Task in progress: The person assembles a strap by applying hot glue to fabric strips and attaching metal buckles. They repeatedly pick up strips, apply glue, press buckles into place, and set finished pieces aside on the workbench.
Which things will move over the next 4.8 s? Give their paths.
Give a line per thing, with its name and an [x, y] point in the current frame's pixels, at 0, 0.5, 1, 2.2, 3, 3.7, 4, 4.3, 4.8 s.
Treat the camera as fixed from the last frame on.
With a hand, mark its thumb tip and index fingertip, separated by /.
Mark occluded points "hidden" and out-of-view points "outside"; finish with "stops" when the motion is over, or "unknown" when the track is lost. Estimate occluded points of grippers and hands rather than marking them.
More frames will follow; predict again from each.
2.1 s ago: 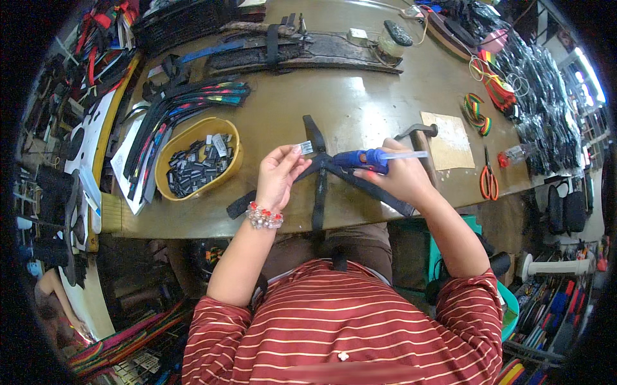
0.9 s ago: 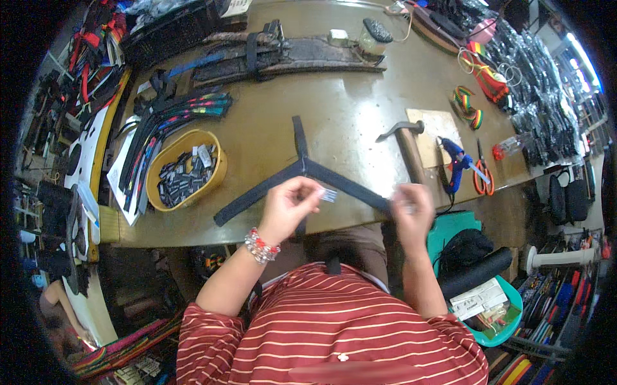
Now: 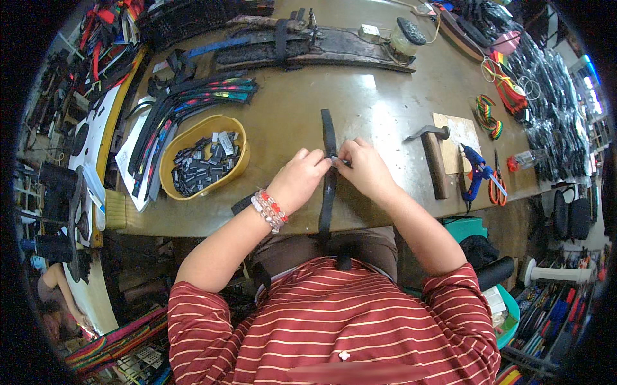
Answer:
small black and white label: [334, 159] [338, 165] hidden hidden [296, 114] hidden hidden hidden hidden
black Y-shaped strap assembly: [331, 164] [333, 163] [323, 162] [346, 197] [312, 118] [167, 104] [175, 102] [174, 95] [174, 95]
wooden-handled hammer: [433, 157] [433, 157] [433, 157] [401, 148] [425, 137] stops
left hand: [318, 174]/[328, 163] [326, 170]/[334, 162] [319, 123]/[322, 121] [360, 233]/[365, 211] [251, 119]/[260, 125] [183, 125]/[149, 110] [189, 127]/[170, 113] [197, 111]/[166, 86] [327, 132]/[326, 119]
right hand: [343, 164]/[345, 156] [351, 185]/[343, 172] [340, 175]/[327, 158] [406, 167]/[409, 144] [424, 152]/[431, 135] [427, 154]/[434, 136] stops

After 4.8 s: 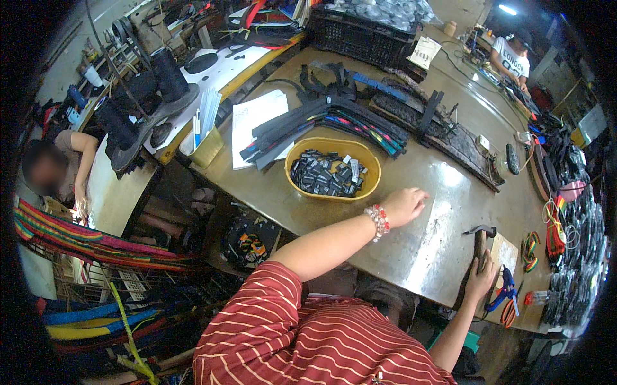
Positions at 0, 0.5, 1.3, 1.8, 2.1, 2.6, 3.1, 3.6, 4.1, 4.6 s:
blue hot glue gun: [507, 286] [507, 286] [507, 286] [507, 286] [507, 286] [507, 286] [507, 286] [507, 286] [507, 286] [516, 276]
wooden-handled hammer: [480, 246] [480, 246] [478, 235] [481, 215] [483, 222] stops
long black webbing strip: hidden hidden hidden [424, 114] [441, 153] [430, 170] [443, 197] [437, 216] stops
left hand: [423, 208]/[426, 197] [421, 204]/[422, 199] [423, 152]/[418, 149] [419, 124]/[414, 124] [433, 159]/[438, 167] [430, 160]/[434, 163] [432, 178]/[438, 183] [452, 154]/[447, 147] [415, 245]/[428, 212] [418, 247]/[427, 212]
right hand: [478, 260]/[489, 251] [478, 260]/[488, 250] [474, 247]/[483, 240] [478, 221]/[485, 215] [450, 206]/[452, 189] [429, 191]/[435, 186] [436, 225]/[436, 209] [400, 297]/[401, 285] [395, 292]/[400, 286] [505, 277]/[511, 283]

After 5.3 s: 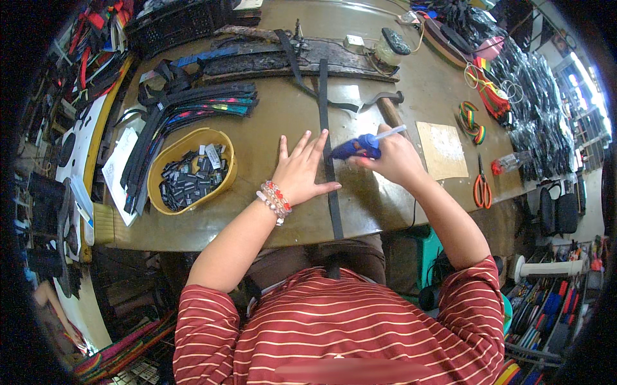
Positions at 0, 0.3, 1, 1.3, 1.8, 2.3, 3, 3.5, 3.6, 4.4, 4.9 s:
blue hot glue gun: [361, 147] [398, 140] [446, 165] stops
red, yellow and green striped strap: [470, 124] [470, 124] [470, 122] [463, 76] [332, 157] [320, 157] [350, 170] [328, 161] stops
left hand: [337, 187]/[323, 132] [332, 188]/[321, 133] outside [363, 351]/[392, 334] [319, 167]/[311, 170] [307, 160]/[295, 166] [336, 170]/[343, 158] unknown
right hand: [356, 161]/[368, 148] [396, 153]/[408, 150] [481, 117]/[480, 121] [473, 102]/[477, 77] [345, 165]/[347, 160] [335, 164]/[332, 156] [418, 200]/[431, 183] unknown

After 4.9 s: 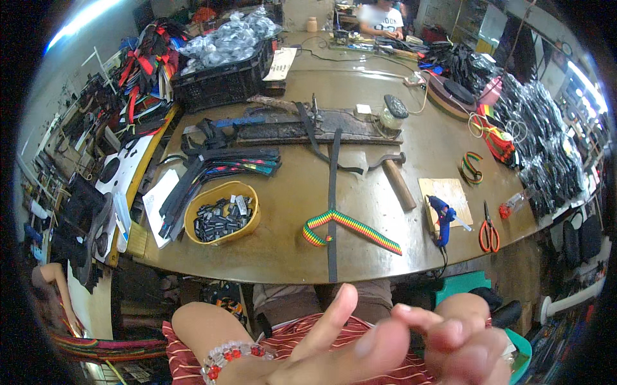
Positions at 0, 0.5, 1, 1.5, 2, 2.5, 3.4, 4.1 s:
blue hot glue gun: [443, 214] [443, 214] [443, 214] [443, 214] [443, 214] [455, 189] [361, 204] [454, 214]
left hand: outside outside outside/[312, 370] [257, 348]/[210, 329] [320, 303]/[339, 285] [350, 255]/[341, 223] unknown

